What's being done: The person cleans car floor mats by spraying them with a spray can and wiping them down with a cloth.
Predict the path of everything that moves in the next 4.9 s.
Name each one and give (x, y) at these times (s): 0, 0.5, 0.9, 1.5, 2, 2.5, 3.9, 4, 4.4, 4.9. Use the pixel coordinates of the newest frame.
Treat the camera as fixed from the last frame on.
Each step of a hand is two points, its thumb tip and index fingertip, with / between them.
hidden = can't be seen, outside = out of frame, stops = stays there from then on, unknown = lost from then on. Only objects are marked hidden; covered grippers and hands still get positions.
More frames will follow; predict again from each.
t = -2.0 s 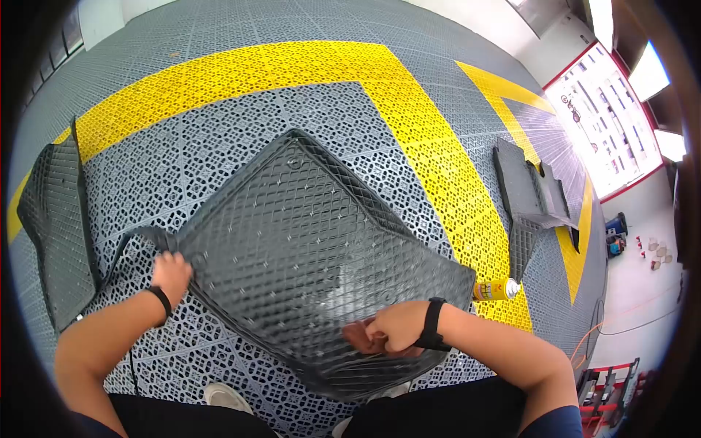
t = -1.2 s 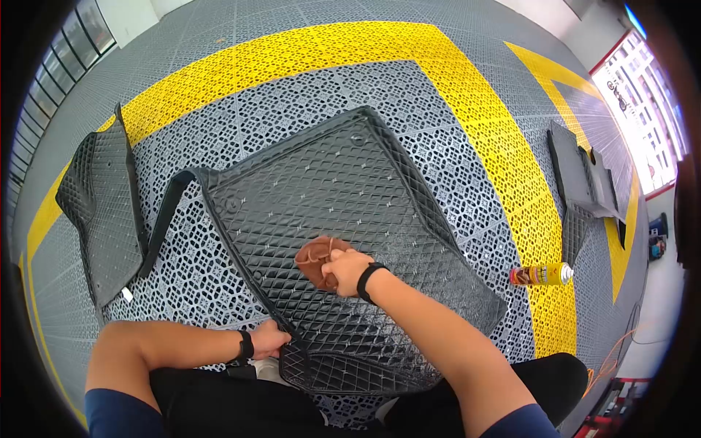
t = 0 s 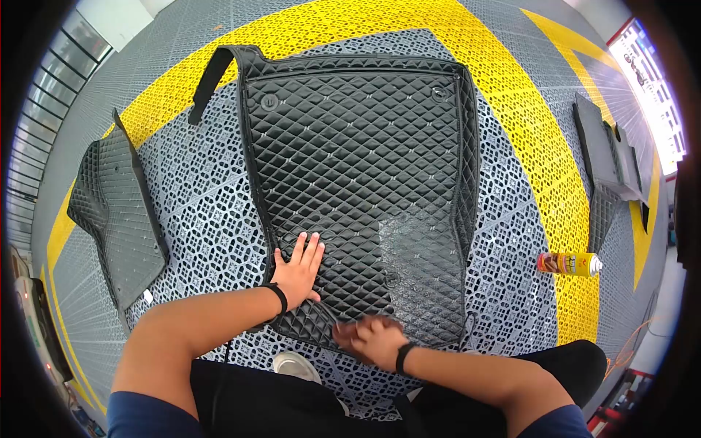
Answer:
black quilted floor mat with raised sides: (359, 197) (358, 203) (363, 203) (362, 204) (381, 215) (387, 218) (380, 235) (395, 228) (441, 204) (462, 194)
brown cloth: (356, 334) (376, 181) (416, 310) (388, 252) (383, 361) (446, 261) (322, 290) (331, 216) (318, 280) (303, 359)
left hand: (318, 297)/(319, 243) (317, 297)/(319, 244) (318, 297)/(320, 241) (318, 297)/(321, 241) (305, 299)/(323, 246) (305, 299)/(324, 248) (283, 260)/(270, 218) (267, 270)/(255, 245) (268, 294)/(273, 279) (265, 288)/(274, 279)
right hand: (363, 351)/(356, 338) (396, 196)/(384, 182) (416, 335)/(401, 318) (387, 284)/(377, 271) (388, 359)/(382, 357) (442, 286)/(443, 268) (335, 275)/(337, 258) (340, 231)/(341, 202) (296, 262)/(288, 246) (308, 323)/(297, 300)

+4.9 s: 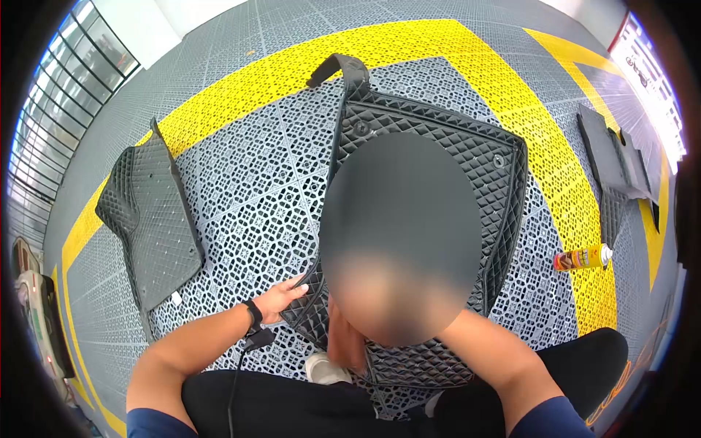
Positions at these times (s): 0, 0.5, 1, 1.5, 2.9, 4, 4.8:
black quilted floor mat with raised sides: (482, 197) (419, 238) (419, 236) (427, 226) (429, 226) (407, 229) (430, 230)
brown cloth: (346, 345) (327, 266) (349, 372) (351, 364) (354, 352) (343, 251) (328, 373)
left hand: (306, 286)/(313, 279) (304, 280)/(311, 271) (330, 261)/(327, 240) (317, 257)/(323, 250) (324, 254)/(330, 249) (321, 249)/(325, 248) (334, 262)/(336, 273)
right hand: (353, 308)/(342, 289) (328, 294)/(331, 282) (365, 376)/(366, 376) (364, 359)/(359, 354) (366, 344)/(361, 341) (353, 247)/(357, 218) (331, 380)/(322, 376)

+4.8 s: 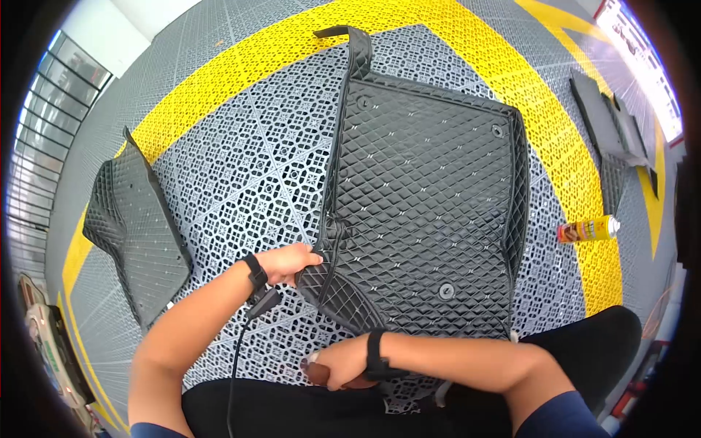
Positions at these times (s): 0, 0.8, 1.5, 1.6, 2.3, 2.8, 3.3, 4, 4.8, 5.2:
black quilted floor mat with raised sides: (422, 224) (430, 206) (397, 239) (399, 234) (392, 243) (360, 42) (351, 46) stops
black quilted floor mat with white tag: (138, 228) (138, 228) (138, 228) (138, 228) (138, 228) (138, 228) (122, 227) (133, 222) (143, 233) (174, 206)
brown cloth: (329, 376) (354, 193) (338, 306) (341, 284) (413, 364) (601, 190) hidden hidden hidden hidden
yellow spray can: (587, 230) (587, 230) (587, 230) (587, 230) (587, 230) (587, 230) (587, 230) (589, 231) (467, 248) (347, 255)
left hand: (322, 256)/(326, 267) (347, 244)/(355, 230) (334, 326)/(328, 314) (334, 326)/(325, 315) (324, 312)/(324, 306) (300, 141)/(288, 140) (178, 262)/(177, 262) (162, 282)/(148, 266) (263, 221)/(251, 206) (208, 274)/(189, 268)
right hand: (331, 384)/(323, 379) (353, 216)/(362, 195) (355, 293)/(343, 287) (344, 253)/(342, 243) (428, 387)/(414, 383) (587, 246)/(592, 224) (595, 296)/(604, 280) (592, 231)/(607, 211) (404, 247)/(412, 197) (335, 257)/(344, 211)

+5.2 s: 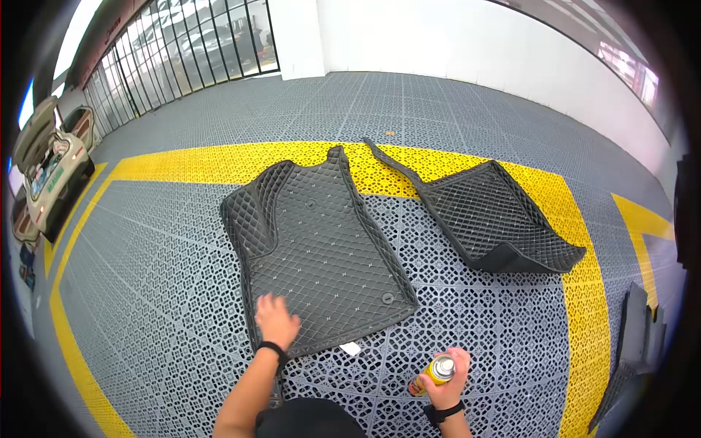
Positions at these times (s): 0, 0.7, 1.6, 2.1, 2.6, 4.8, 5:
black quilted floor mat with white tag: (318, 257) (315, 259) (315, 259) (296, 256) (275, 259) (282, 219) (278, 219)
yellow spray can: (434, 374) (415, 373) (406, 363) (407, 342) (407, 271) (330, 254) (322, 298)
left hand: (294, 318)/(281, 301) (275, 371)/(255, 362) (275, 372)/(255, 361) (279, 385)/(263, 373) (274, 434)/(267, 425) outside/(262, 437) (275, 435)/(254, 427)
right hand: (420, 372)/(453, 349) (397, 375)/(420, 357) (392, 366)/(412, 347) (396, 326)/(411, 305) (398, 267)/(397, 239) (327, 269)/(315, 241) (323, 320)/(306, 295)

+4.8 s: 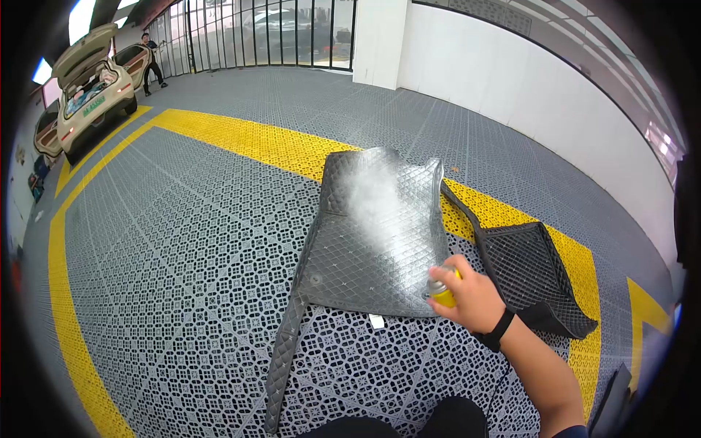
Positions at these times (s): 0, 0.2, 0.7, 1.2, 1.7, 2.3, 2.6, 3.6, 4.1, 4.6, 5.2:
black quilted floor mat with white tag: (378, 235) (375, 234) (371, 231) (365, 233) (352, 234) (334, 243) (332, 244) (373, 236) (396, 233) (392, 241) (385, 253)
yellow spray can: (444, 288) (421, 327) (481, 332) (488, 312) (429, 317) (325, 380) (315, 386) (467, 354) (470, 350) stops
left hand: outside/(263, 437) outside/(258, 426) (279, 422)/(257, 407) (210, 377)/(198, 366) (232, 399)/(217, 388) (233, 399)/(215, 387) (233, 400)/(212, 386) (232, 403)/(216, 388) (221, 394)/(210, 382) unknown
right hand: (433, 300)/(432, 272) (413, 346)/(402, 320) (461, 325)/(470, 292) (470, 294)/(484, 265) (404, 305)/(415, 275) (310, 391)/(299, 369) (302, 398)/(290, 378) (455, 351)/(475, 329) (479, 382)/(512, 342) unknown

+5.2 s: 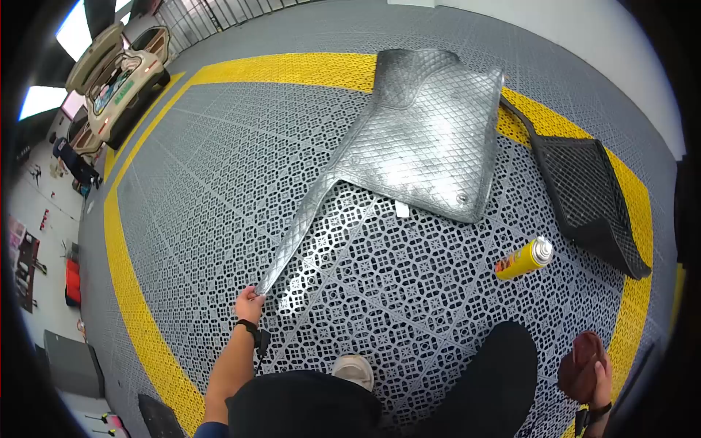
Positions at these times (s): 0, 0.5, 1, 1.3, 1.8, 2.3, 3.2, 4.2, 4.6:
black quilted floor mat with white tag: (427, 137) (387, 132) (376, 129) (368, 134) (367, 139) (366, 141) (358, 167) (373, 174) (367, 179)
brown cloth: (580, 368) (359, 239) (290, 287) (297, 370) (268, 281) (296, 247) (313, 207) (329, 241) (414, 256)
left hand: (262, 294)/(253, 285) (256, 293)/(246, 283) (261, 293)/(252, 281) (257, 292)/(250, 281) (280, 310)/(277, 302) (279, 319)/(278, 316) (274, 316)/(265, 303) (304, 276)/(296, 271) (307, 276)/(296, 274)
right hand: (588, 364)/(585, 355) (360, 229)/(365, 215) (290, 314)/(287, 303) (302, 368)/(301, 363) (277, 309)/(273, 298) (313, 249)/(306, 243) (323, 218)/(319, 203) (320, 267)/(316, 255) (410, 282)/(407, 269)

